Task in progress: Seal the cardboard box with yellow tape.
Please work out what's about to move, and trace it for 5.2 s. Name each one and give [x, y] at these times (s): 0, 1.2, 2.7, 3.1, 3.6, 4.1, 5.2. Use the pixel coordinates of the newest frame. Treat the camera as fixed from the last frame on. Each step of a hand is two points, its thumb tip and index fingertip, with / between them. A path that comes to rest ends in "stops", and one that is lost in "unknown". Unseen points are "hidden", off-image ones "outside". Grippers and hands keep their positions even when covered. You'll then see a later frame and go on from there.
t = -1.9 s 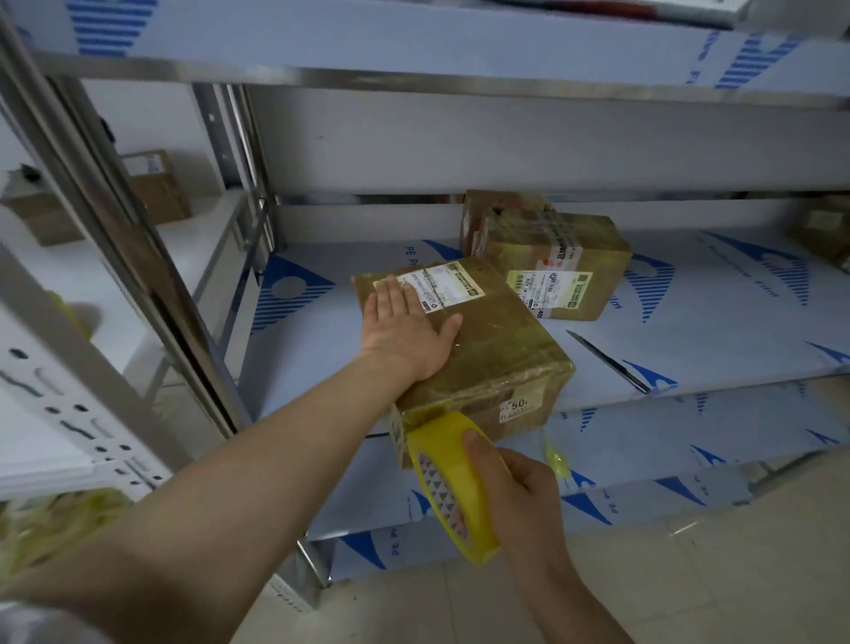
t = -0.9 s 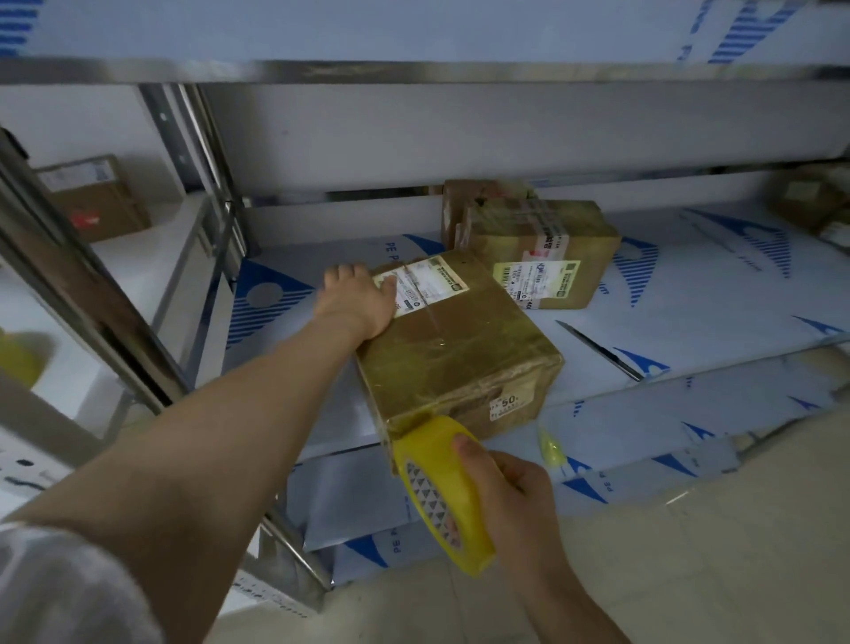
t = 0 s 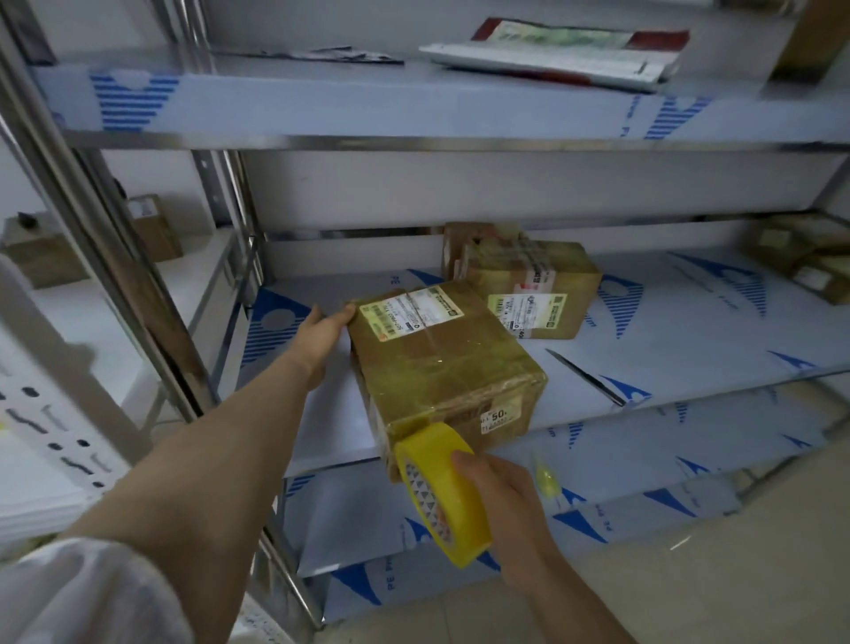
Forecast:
large taped cardboard box: [445, 365] [411, 358] [428, 330] [428, 332] [422, 330] [427, 331] [405, 389]
yellow tape roll: [442, 494] [356, 229] [402, 391] [406, 393] [416, 394] [419, 389] [346, 291]
left hand: [355, 307]/[321, 311] [316, 258]/[340, 265] [401, 223]/[368, 269] [439, 257]/[361, 238] [435, 310]/[391, 256] [415, 301]/[390, 264] [323, 314]/[341, 301]
right hand: [437, 445]/[452, 492] [351, 187]/[354, 209] [396, 348]/[415, 398] [396, 338]/[416, 393] [410, 340]/[417, 386] [401, 345]/[399, 361] [336, 245]/[353, 270]

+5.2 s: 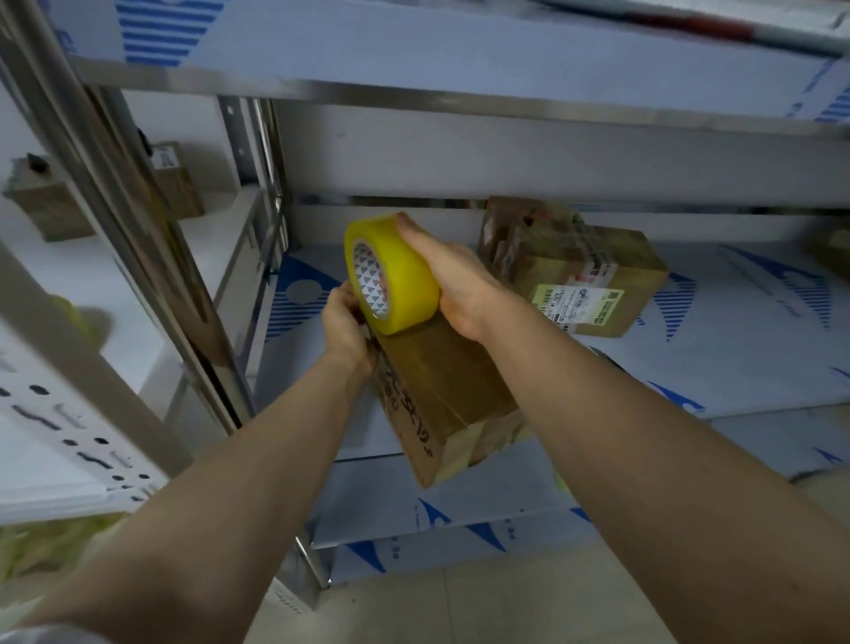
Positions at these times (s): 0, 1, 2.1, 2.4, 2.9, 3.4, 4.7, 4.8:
large taped cardboard box: [445, 385] [491, 331] [536, 346] [533, 348] [533, 336] [536, 329] stops
yellow tape roll: [390, 274] [470, 240] [487, 457] [480, 470] [482, 446] [465, 417] [467, 408] [461, 406]
slim metal knife: [640, 385] [640, 385] [640, 385] [640, 385] [640, 385] [640, 385] [632, 371] [623, 368]
left hand: [359, 295]/[380, 283] [403, 199]/[430, 217] [482, 304]/[482, 269] [488, 330]/[486, 273] [479, 338]/[461, 245] [487, 349]/[486, 375] [476, 329]/[479, 357] [470, 325]/[471, 352]
right hand: [386, 222]/[397, 249] [487, 235]/[457, 233] [496, 415]/[473, 435] [486, 432]/[464, 454] [470, 389]/[454, 422] [480, 370]/[459, 402] [658, 384]/[652, 357] [650, 395]/[646, 367]

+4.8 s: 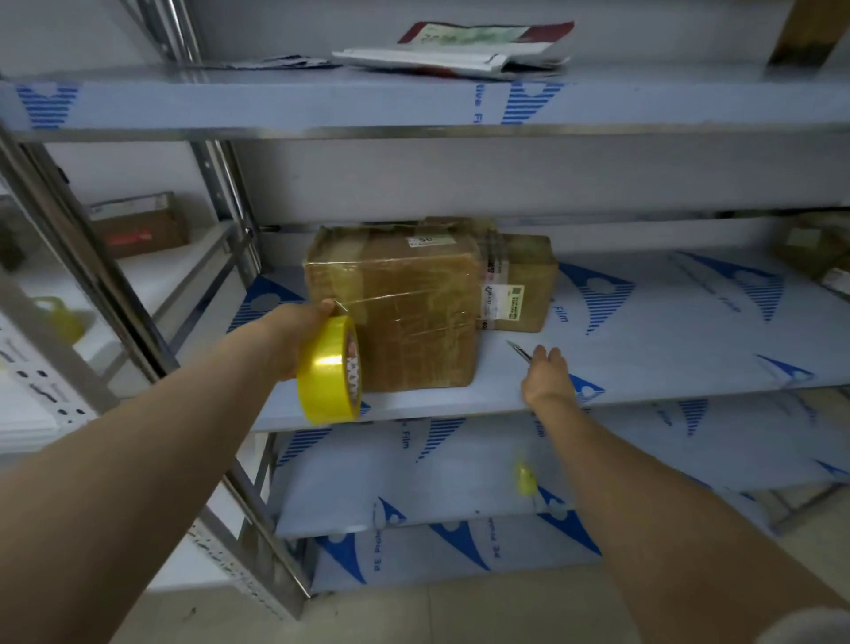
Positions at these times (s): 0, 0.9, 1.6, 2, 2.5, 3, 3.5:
yellow tape roll: [329, 369] [325, 369] [319, 369] [317, 366] [324, 365] [322, 366] [310, 382]
slim metal knife: [526, 356] [468, 287] [349, 290] [421, 316] [509, 379] hidden hidden
left hand: [336, 305]/[337, 326] [333, 302]/[341, 324] [332, 307]/[334, 324] [325, 307]/[326, 322] [333, 303]/[335, 320] [334, 304]/[337, 319] [324, 320]/[334, 333]
right hand: [538, 375]/[541, 353] [468, 299]/[460, 283] [378, 288]/[367, 287] [416, 316]/[419, 323] [507, 385]/[509, 381] [463, 266]/[452, 252] [311, 269]/[305, 233]

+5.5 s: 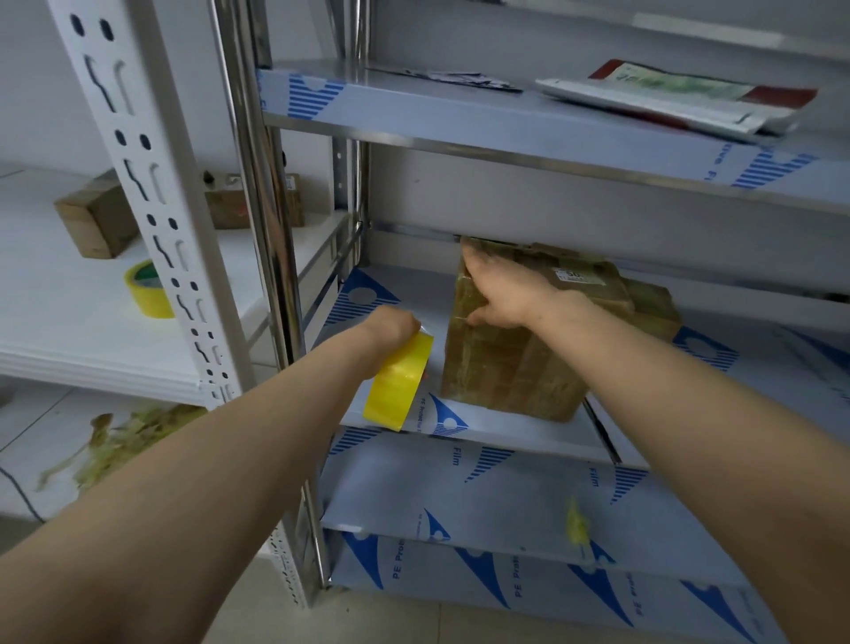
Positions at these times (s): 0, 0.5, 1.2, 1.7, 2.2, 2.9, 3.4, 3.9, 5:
large taped cardboard box: [531, 332] [511, 353] [483, 382] [474, 378] [441, 384] [462, 370] stops
yellow tape roll: [398, 380] [362, 383] [312, 426] [351, 399] [373, 350] [431, 338] [537, 372] [637, 405] [556, 311]
left hand: [416, 324]/[419, 320] [377, 323]/[381, 317] [338, 361]/[334, 367] [375, 335]/[371, 337] [396, 285]/[394, 286] [457, 276]/[456, 276] [524, 307]/[509, 309] [530, 281]/[500, 269] [460, 261]/[448, 272]

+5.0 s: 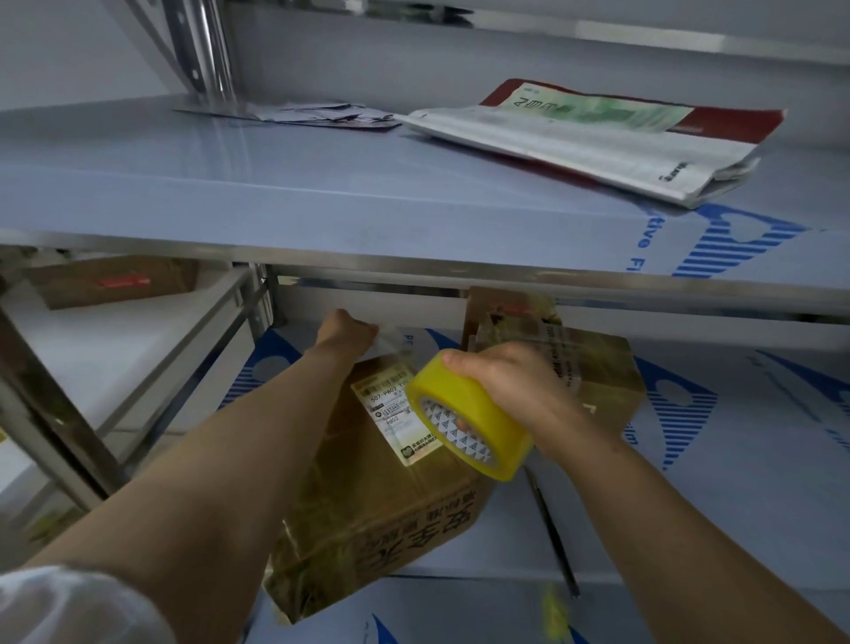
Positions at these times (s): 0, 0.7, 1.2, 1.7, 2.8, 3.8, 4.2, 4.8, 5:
large taped cardboard box: [379, 485] [376, 484] [374, 483] [377, 492] [373, 488] [362, 471] [368, 468] [372, 470] [376, 471]
yellow tape roll: [469, 416] [460, 414] [462, 414] [460, 413] [455, 406] [469, 429] [515, 522] [498, 561] [487, 556]
right hand: [437, 349]/[461, 378] [423, 348]/[447, 372] [428, 346]/[447, 374] [434, 346]/[445, 372] [411, 331]/[436, 349] [439, 371]/[455, 395] [485, 465]/[507, 496] [483, 516]/[488, 540] [481, 521]/[480, 554]

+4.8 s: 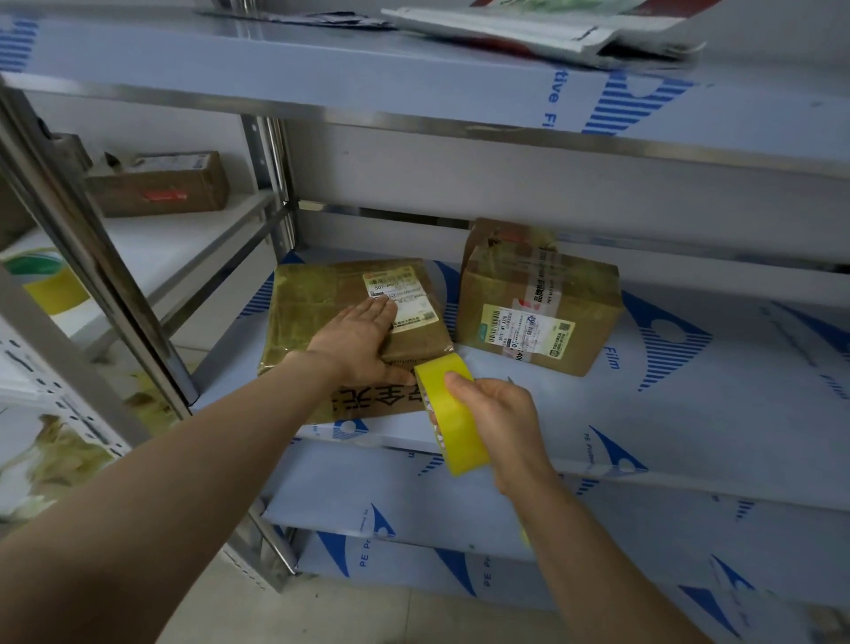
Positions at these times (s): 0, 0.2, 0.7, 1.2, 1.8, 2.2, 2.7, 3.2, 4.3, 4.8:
large taped cardboard box: [356, 339] [358, 340] [348, 340] [348, 334] [357, 332] [356, 329] [360, 325] [363, 321] [367, 383] [368, 364]
yellow tape roll: [452, 413] [449, 418] [449, 402] [449, 400] [450, 410] [448, 404] [446, 401] [447, 404] [483, 472] [473, 275]
left hand: [411, 373]/[395, 294] [404, 360]/[393, 301] [441, 275]/[391, 258] [413, 261]/[405, 249] [464, 313]/[428, 273] [462, 302]/[421, 267] [471, 275]/[426, 254] [480, 342]/[452, 279] [416, 413]/[405, 331] [410, 288]/[403, 256]
right hand: [438, 369]/[450, 405] [446, 390]/[443, 418] [449, 378]/[460, 412] [448, 375]/[459, 407] [447, 376]/[445, 404] [449, 372]/[449, 405] [448, 366]/[449, 399] [450, 373]/[444, 391] [485, 426]/[482, 461] [473, 214]/[456, 233]

